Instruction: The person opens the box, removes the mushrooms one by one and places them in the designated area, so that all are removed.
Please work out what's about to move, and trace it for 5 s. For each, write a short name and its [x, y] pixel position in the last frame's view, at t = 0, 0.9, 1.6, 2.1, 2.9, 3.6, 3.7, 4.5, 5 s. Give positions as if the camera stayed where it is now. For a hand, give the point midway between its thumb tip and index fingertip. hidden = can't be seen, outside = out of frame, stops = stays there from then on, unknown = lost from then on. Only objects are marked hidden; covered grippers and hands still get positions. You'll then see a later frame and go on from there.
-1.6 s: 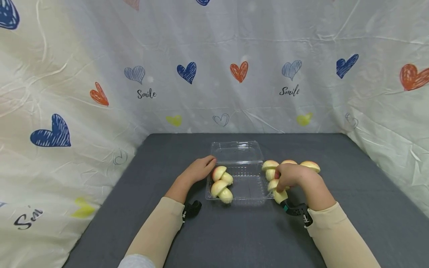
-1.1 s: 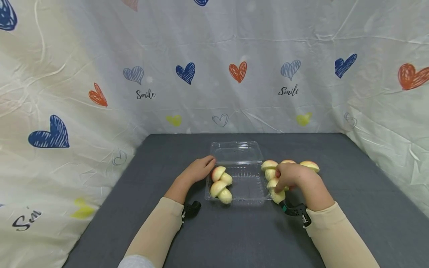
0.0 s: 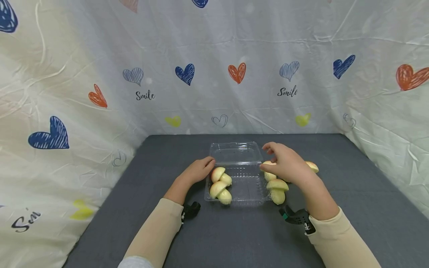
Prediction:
yellow toy mushroom with reddish cap: [221, 192] [221, 192] [221, 192] [221, 193] [227, 192] [232, 183] [233, 182] [245, 176] [255, 176]
right hand: [259, 158] [234, 172] [224, 184] [216, 190] [221, 191] [228, 179] [229, 177] [243, 173] [252, 174]

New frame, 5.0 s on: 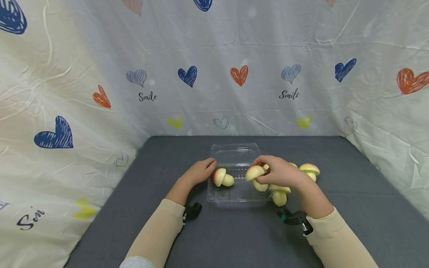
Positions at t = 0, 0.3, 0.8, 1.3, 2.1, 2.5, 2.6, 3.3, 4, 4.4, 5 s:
yellow toy mushroom with reddish cap: [257, 177] [264, 176] [279, 176] [293, 181] [299, 185] [297, 187] [296, 188] [295, 188] [297, 191] stops
right hand: [254, 175] [260, 173] [275, 173] [289, 177] [297, 181] [298, 186] [298, 187] [295, 188] [291, 172] [277, 167] [259, 165]

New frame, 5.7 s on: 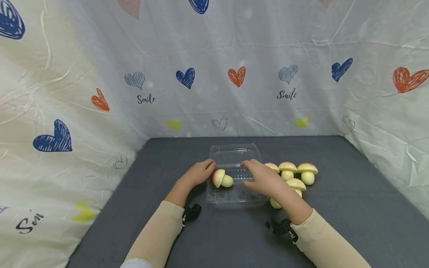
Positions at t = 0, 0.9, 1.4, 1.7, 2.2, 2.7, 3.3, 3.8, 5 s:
yellow toy mushroom with reddish cap: [222, 179] [222, 179] [222, 179] [221, 180] [221, 183] [223, 186] [227, 188] [231, 182] [264, 177]
right hand: [239, 175] [224, 182] [222, 183] [220, 184] [219, 184] [220, 186] [223, 187] [226, 181] [258, 174]

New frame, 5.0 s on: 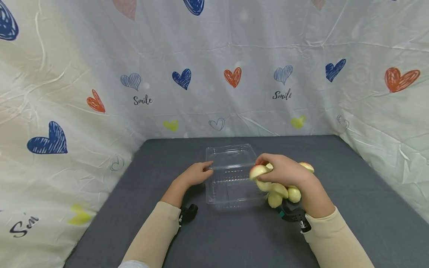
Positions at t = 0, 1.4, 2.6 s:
yellow toy mushroom with reddish cap: [261, 176] [300, 176] [310, 184]
right hand: [255, 174] [295, 174] [310, 182]

